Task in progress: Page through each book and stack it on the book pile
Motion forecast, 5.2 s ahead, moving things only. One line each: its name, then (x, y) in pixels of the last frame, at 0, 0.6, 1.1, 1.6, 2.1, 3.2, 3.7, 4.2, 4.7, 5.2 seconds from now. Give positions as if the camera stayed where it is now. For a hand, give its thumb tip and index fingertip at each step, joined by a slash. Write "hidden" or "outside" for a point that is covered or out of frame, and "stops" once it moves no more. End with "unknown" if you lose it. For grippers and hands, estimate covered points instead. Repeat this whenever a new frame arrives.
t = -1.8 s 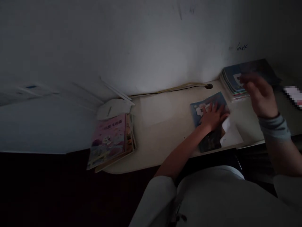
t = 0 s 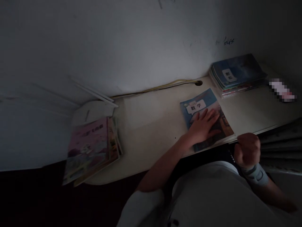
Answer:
blue math textbook: (207, 120) (206, 123) (204, 128) (198, 126) (198, 126) (197, 128) (200, 125) (197, 126) (198, 126) (201, 126)
left hand: (220, 131)/(220, 115) (196, 100)/(192, 97) (174, 125)/(171, 126) (170, 111)/(169, 115) (170, 109)/(169, 111) (193, 123)/(193, 115) (185, 121)/(181, 112) (195, 121)/(194, 111) (191, 118)/(188, 109) (171, 112)/(167, 106)

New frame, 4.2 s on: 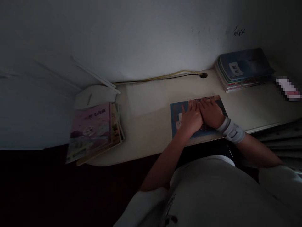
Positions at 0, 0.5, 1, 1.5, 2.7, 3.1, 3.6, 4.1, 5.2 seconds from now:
left hand: (198, 113)/(198, 102) (193, 109)/(190, 101) (174, 102)/(170, 96) (171, 97)/(167, 92) (174, 98)/(169, 105) (186, 102)/(187, 103) (194, 98)/(196, 100) (195, 104)/(196, 101) (183, 99)/(181, 102)
right hand: (202, 109)/(199, 102) (207, 104)/(208, 96) (215, 96)/(217, 88) (216, 91)/(217, 85) (213, 91)/(219, 96) (212, 95)/(215, 94) (199, 96)/(199, 97) (199, 104)/(195, 101) (207, 104)/(207, 96)

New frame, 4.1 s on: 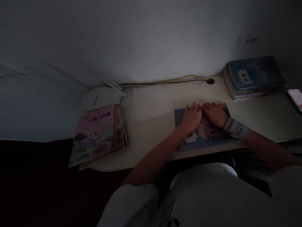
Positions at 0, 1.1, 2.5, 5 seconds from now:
blue math textbook: (204, 126) (208, 129) (229, 120) (253, 72)
left hand: (201, 113)/(202, 108) (189, 106)/(186, 108) (186, 90)/(188, 104) (247, 72)/(238, 64)
right hand: (205, 112)/(201, 109) (213, 112)/(214, 104) (258, 120)/(233, 120) (254, 66)/(260, 61)

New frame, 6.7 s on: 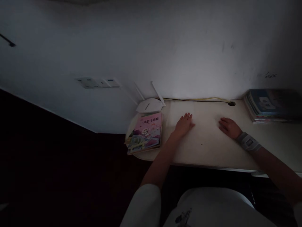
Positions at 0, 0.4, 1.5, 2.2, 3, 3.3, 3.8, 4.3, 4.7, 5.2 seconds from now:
pink picture book: (146, 132) (146, 132) (146, 132) (147, 132) (143, 130) (189, 121) (213, 126) (225, 131) (224, 135) (212, 131)
clear plastic book cover: (189, 118) (188, 119) (206, 138) (210, 139) stops
left hand: (194, 125)/(193, 118) (195, 121)/(196, 124) (188, 150)/(189, 147) (160, 140)/(160, 140) (145, 134)/(145, 134) (178, 126)/(178, 124) (211, 135)/(210, 128) (215, 148)/(211, 135) (216, 152)/(213, 137) (194, 131)/(205, 129)
right hand: (220, 127)/(218, 123) (220, 127)/(219, 122) (246, 153)/(241, 145) (246, 151)/(241, 144) (245, 150)/(240, 144) (229, 146)/(226, 136) (224, 144)/(221, 130) (234, 129)/(229, 122) (236, 139)/(235, 129) (225, 139)/(223, 120)

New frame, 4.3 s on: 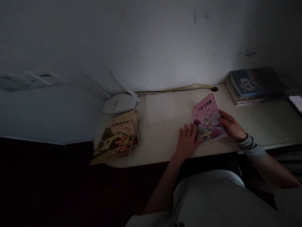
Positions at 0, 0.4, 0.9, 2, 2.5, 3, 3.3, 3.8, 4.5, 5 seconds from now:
pink picture book: (209, 120) (209, 123) (194, 123) (207, 123) (205, 123) (198, 124) (192, 125) (192, 126) (195, 130) (198, 131)
left hand: (202, 138)/(196, 126) (203, 142)/(199, 128) (174, 127)/(188, 122) (202, 119)/(203, 123) (179, 128)/(179, 124) (218, 143)/(222, 128) (208, 136)/(212, 133) (211, 137)/(215, 132) (218, 144)/(222, 136) (220, 145)/(223, 137)
right hand: (218, 117)/(212, 110) (221, 126)/(220, 115) (208, 131)/(204, 110) (213, 122)/(210, 112) (229, 117)/(227, 114) (224, 121)/(221, 117) (222, 128)/(220, 120) (223, 127)/(220, 120) (224, 126)/(222, 119) (222, 128)/(222, 118)

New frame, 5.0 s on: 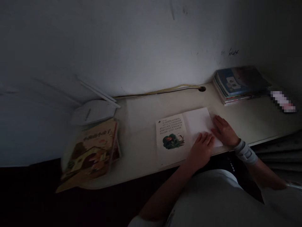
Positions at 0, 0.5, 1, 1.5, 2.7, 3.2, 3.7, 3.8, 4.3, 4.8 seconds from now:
pink picture book: (187, 136) (189, 135) (189, 135) (187, 137) (189, 134) (191, 121) (192, 125) stops
clear plastic book cover: (189, 136) (192, 136) (192, 135) (190, 135) (191, 134) (192, 120) (190, 121) stops
left hand: (211, 148)/(214, 139) (204, 114)/(203, 111) (204, 116)/(204, 111) (200, 112)/(202, 114) (190, 115)/(189, 113) (181, 107)/(178, 109) (177, 125)/(175, 120) (176, 125)/(174, 121) (176, 123)/(175, 124) (173, 120)/(168, 127)
right hand: (212, 129)/(212, 119) (215, 127)/(211, 118) (214, 120)/(212, 119) (213, 118)/(212, 118) (207, 151)/(206, 137) (212, 117)/(220, 105) (207, 118)/(213, 117) (206, 115)/(214, 117) (208, 119)/(209, 113) (207, 113)/(212, 114)

